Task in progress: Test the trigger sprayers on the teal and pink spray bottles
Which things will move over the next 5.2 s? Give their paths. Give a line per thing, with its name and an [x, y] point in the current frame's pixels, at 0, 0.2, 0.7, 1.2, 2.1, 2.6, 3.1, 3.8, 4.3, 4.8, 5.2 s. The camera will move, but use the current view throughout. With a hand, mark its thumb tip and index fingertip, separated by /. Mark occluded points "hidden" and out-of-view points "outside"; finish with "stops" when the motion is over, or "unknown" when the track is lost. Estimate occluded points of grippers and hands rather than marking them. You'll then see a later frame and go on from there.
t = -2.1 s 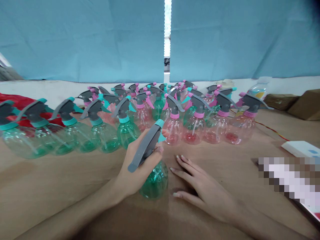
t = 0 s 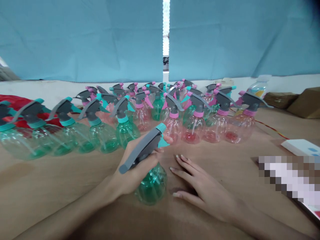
left hand: [159, 153]/[161, 152] [163, 154]/[157, 155] [162, 153]/[160, 152] [161, 152]/[158, 154] [162, 152]/[158, 155] [159, 153]/[162, 152] [160, 152]/[157, 152] [162, 153]/[154, 152] [162, 151]/[155, 151] [162, 152]/[152, 153] [159, 152]/[162, 153]

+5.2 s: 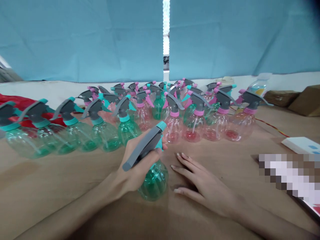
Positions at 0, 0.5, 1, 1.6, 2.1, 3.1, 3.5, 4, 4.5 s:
green spray bottle with grey and teal trigger: [152, 169] [152, 168] [154, 164] [155, 160] [151, 134] [149, 123] stops
pale pink spray bottle with grey trigger: [174, 121] [174, 121] [174, 121] [174, 121] [174, 121] [174, 121] [172, 121] [176, 132] [178, 163]
left hand: [161, 150]/[163, 150] [163, 143]/[161, 151] [164, 144]/[164, 144] [167, 159]/[156, 125] [134, 172]/[138, 166] [133, 170]/[136, 167] [136, 173]/[141, 169] [154, 159]/[155, 157] [195, 149]/[180, 125]
right hand: [178, 194]/[173, 167] [177, 195]/[173, 167] [157, 198]/[163, 154] [146, 178]/[155, 150] [142, 144]/[156, 131] [176, 128]/[179, 127] [168, 126]/[177, 112] [168, 138]/[179, 127] [167, 175]/[180, 154]

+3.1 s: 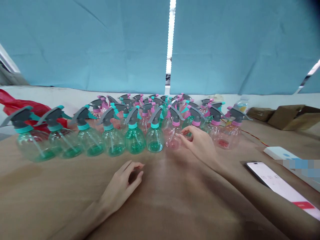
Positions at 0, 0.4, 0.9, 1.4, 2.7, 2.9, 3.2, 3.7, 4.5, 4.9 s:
pale pink spray bottle with grey trigger: [174, 130] [175, 130] [178, 139] [183, 164] [168, 161] [167, 159] [168, 159] [168, 159] [175, 158] [175, 158]
left hand: [141, 172]/[143, 170] [143, 174]/[147, 171] [161, 162]/[161, 160] [197, 152]/[184, 132] [172, 147]/[178, 138] [173, 146]/[177, 146] [173, 146]/[177, 143] [174, 145]/[177, 145] [178, 147]/[182, 145] [179, 147]/[183, 142]
right hand: [179, 135]/[181, 134] [171, 134]/[178, 122] [172, 144]/[181, 134] [173, 175]/[183, 158] [186, 172]/[182, 156] [186, 169]/[183, 155] stops

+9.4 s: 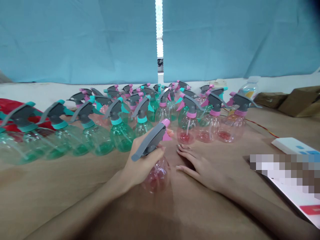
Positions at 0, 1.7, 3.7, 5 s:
left hand: [164, 147]/[164, 148] [165, 146]/[168, 129] unknown

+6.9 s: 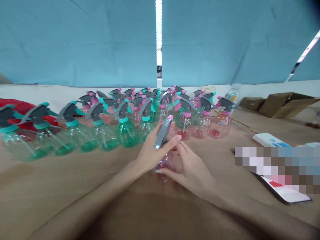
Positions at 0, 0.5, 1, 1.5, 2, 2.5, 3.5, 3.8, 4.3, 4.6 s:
pale pink spray bottle with grey trigger: [165, 154] [168, 134] [166, 126] stops
pink spray bottle with grey trigger: [186, 121] [186, 121] [186, 121] [186, 121] [187, 120] [190, 126] [158, 155] [152, 152] [154, 149] [157, 148]
left hand: [179, 136]/[174, 122] [154, 166]/[155, 151] [152, 174]/[158, 169] [159, 167]/[166, 163] [170, 161]/[174, 159] [177, 151]/[179, 150] [163, 138]/[165, 133] [158, 138]/[159, 137] [158, 141]/[160, 141] [159, 140]/[158, 141]
right hand: [159, 171]/[165, 145] [167, 142]/[172, 131] [167, 133]/[173, 126] [166, 131]/[172, 122] [186, 120]/[191, 113] [183, 125]/[189, 120] [161, 188]/[160, 149] [176, 179]/[172, 152] [177, 182]/[170, 157] [177, 179]/[171, 157]

